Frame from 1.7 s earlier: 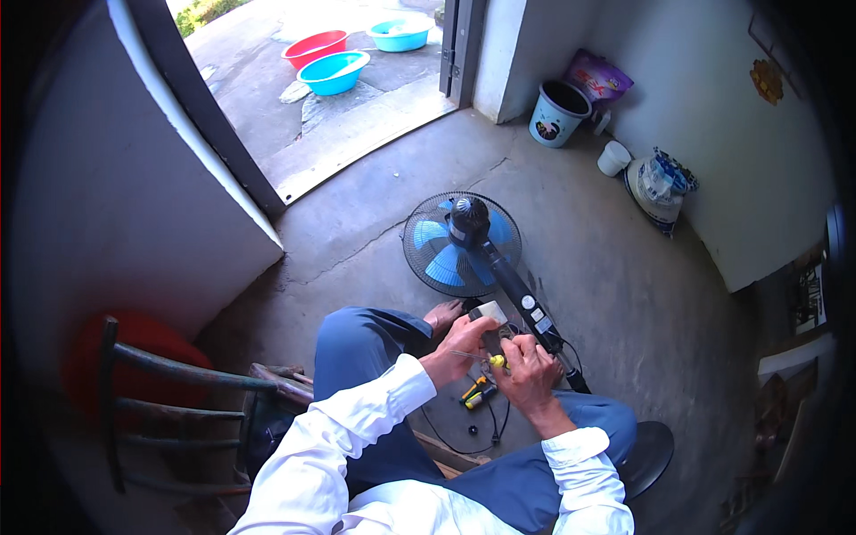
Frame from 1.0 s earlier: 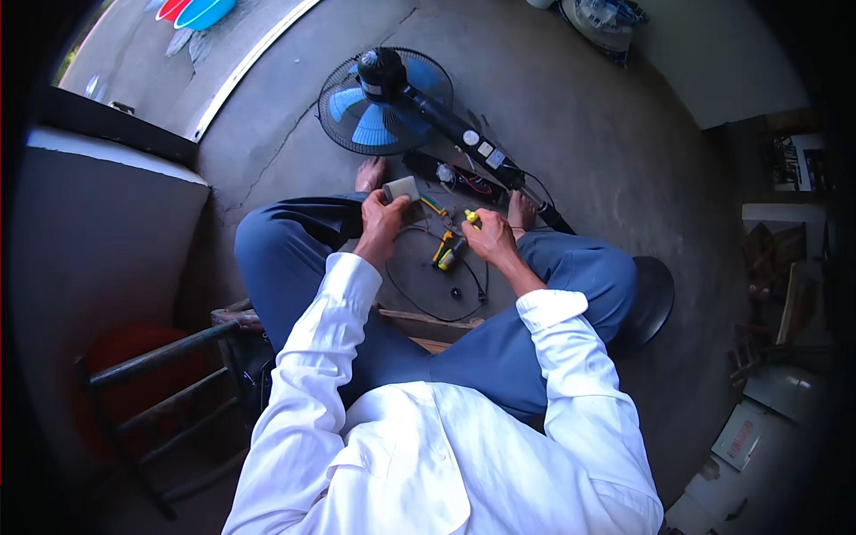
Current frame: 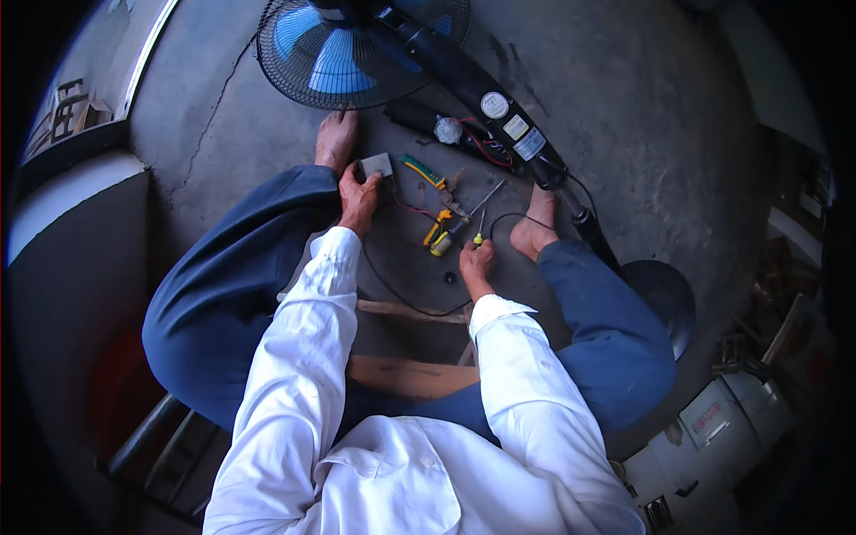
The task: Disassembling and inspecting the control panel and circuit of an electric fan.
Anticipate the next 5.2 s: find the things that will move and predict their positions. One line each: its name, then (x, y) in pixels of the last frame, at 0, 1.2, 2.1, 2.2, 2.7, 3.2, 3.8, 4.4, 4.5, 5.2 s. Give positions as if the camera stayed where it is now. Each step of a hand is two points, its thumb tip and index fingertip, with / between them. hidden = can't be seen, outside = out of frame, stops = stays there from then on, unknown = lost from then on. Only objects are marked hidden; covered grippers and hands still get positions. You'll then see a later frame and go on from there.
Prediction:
small grey control box with wires: (376, 167) (380, 215) stops
yellow-green handled screwdriver: (477, 239) (491, 255) stops
left hand: (377, 173)/(358, 161) (362, 256)/(379, 178) (397, 193)/(419, 120) (407, 191)/(429, 119) (344, 381)/(347, 385) (344, 436)/(297, 421) (309, 429)/(276, 401) (313, 453)/(304, 454) (313, 450)/(305, 451) (313, 442)/(307, 432)
right hand: (470, 241)/(478, 245) outside outside outside (438, 435)/(439, 422) (492, 460)/(494, 457) (488, 450)/(507, 447) stops

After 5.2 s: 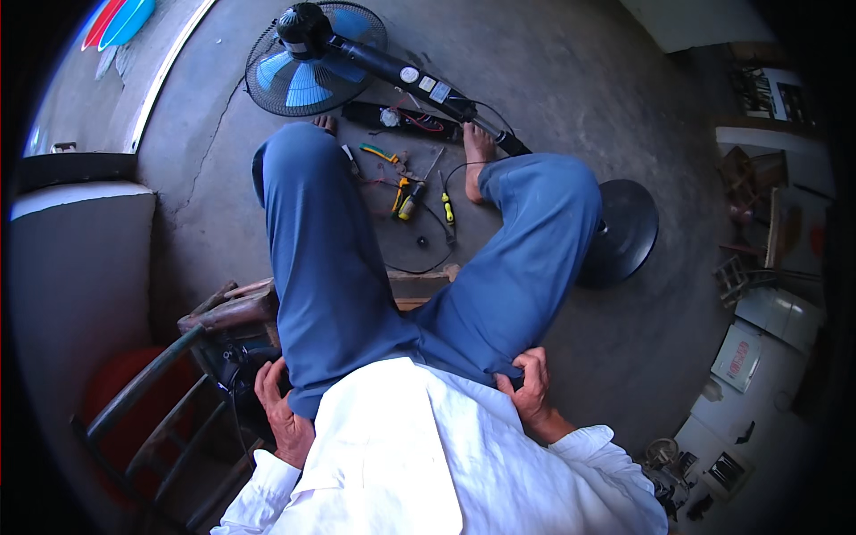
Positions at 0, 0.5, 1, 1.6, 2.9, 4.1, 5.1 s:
left hand: (310, 392)/(305, 387) (320, 397)/(314, 384) (313, 392)/(297, 370) (320, 399)/(314, 380) (307, 376)/(297, 357) (307, 373)/(304, 360) (306, 369)/(311, 364)
right hand: (497, 374)/(516, 362) (498, 376)/(515, 363) (496, 374)/(515, 360) (495, 374)/(514, 362) (305, 357)/(283, 332) (295, 341)/(289, 317) (296, 340)/(290, 322)

